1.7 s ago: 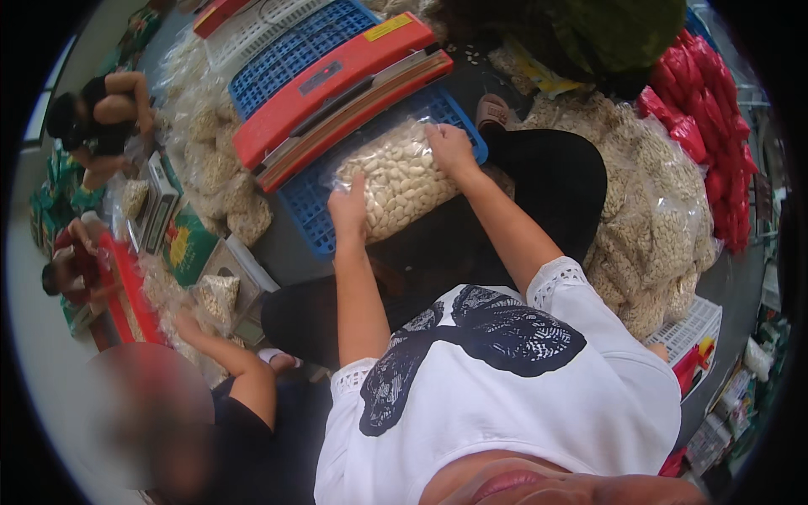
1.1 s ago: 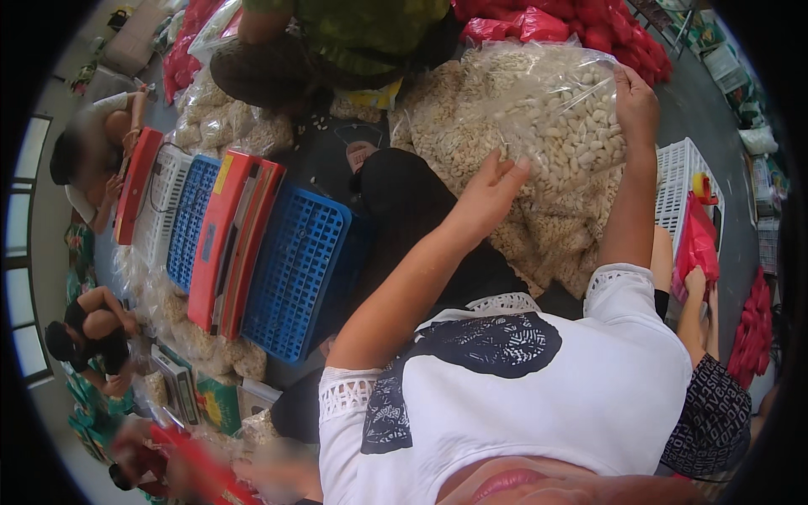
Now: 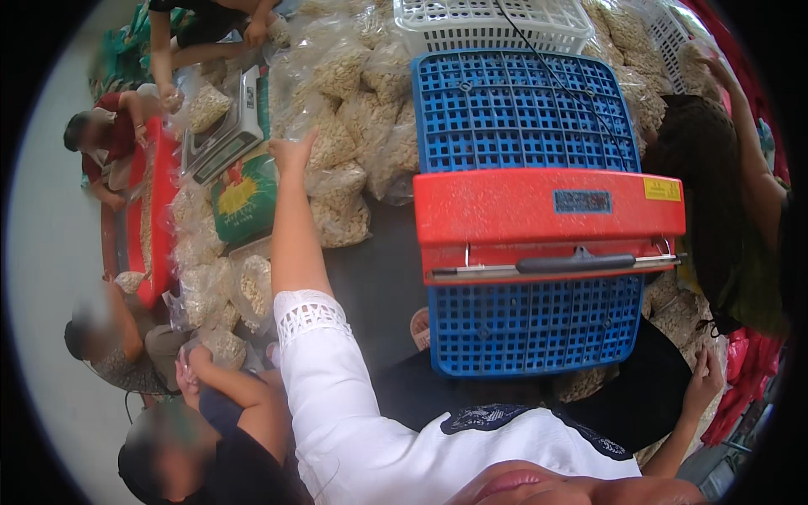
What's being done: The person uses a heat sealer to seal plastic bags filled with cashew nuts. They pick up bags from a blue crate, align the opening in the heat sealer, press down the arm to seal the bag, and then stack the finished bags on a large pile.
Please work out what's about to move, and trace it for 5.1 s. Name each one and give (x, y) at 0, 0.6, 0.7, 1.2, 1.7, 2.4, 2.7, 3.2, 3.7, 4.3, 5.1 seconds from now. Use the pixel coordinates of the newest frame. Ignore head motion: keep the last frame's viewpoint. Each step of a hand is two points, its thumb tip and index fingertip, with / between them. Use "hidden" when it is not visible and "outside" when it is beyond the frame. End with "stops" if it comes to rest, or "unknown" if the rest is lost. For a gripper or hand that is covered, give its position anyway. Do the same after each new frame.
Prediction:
clear plastic bag of nuts: (324, 141) (322, 142) (308, 150) (399, 395) (531, 337) (542, 346) (544, 353) (551, 364) (550, 344) (552, 356) (530, 299)
left hand: (317, 128)/(274, 140) (289, 134)/(284, 137) (272, 137)/(268, 140) (272, 357)/(269, 362) (467, 356)/(468, 367) (462, 345)/(443, 358) (465, 348)/(445, 366) (478, 388)/(473, 382) (513, 365)/(505, 314) (471, 345)/(478, 334) (470, 258)/(467, 260)
right hand: (706, 353)/(706, 346) (694, 345)/(694, 343) (694, 347)/(694, 343) (562, 402)/(582, 364) (593, 357)/(596, 352) (612, 352)/(611, 344) (632, 341)/(631, 338) (660, 345)/(652, 338) (646, 343)/(637, 331) (641, 358)/(641, 345) (615, 234)/(612, 237)

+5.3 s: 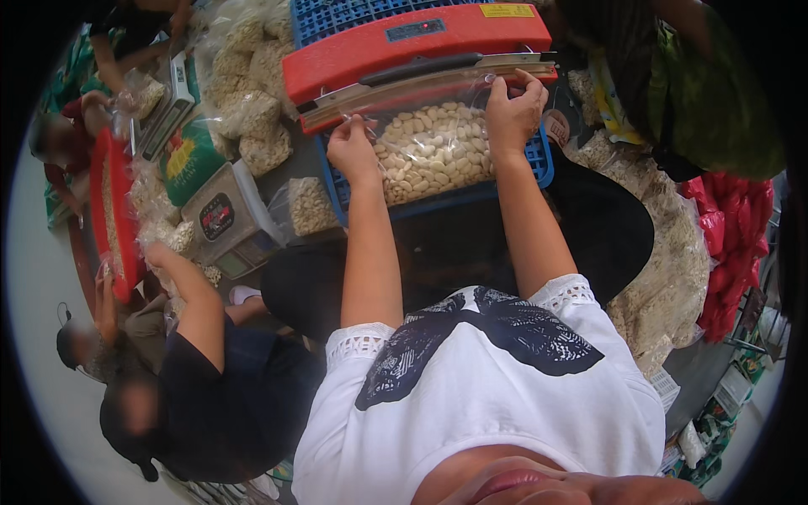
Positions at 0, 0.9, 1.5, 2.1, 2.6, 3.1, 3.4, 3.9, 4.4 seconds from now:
clear plastic bag of nuts: (429, 145) (422, 153) (432, 138) (438, 156) (528, 200) (667, 298) hidden hidden hidden
clear plastic bag of nuts: (308, 206) (308, 206) (308, 206) (308, 206) (308, 206) (308, 206) (308, 206) (308, 206) (254, 210)
left hand: (356, 116)/(363, 120) (340, 129)/(343, 130) (391, 150)/(373, 152) (392, 144)/(390, 152) (487, 173)/(490, 163) (635, 312)/(624, 283) (276, 203)/(291, 172) (299, 207)/(270, 199) (219, 193)/(223, 194)
right hand: (496, 79)/(504, 77) (438, 100)/(422, 74) (488, 113)/(489, 115) (493, 125)/(496, 128) (599, 193)/(588, 182) (671, 295)/(683, 295) (661, 288)/(675, 292) (675, 245)/(680, 235) (616, 177)/(617, 155)

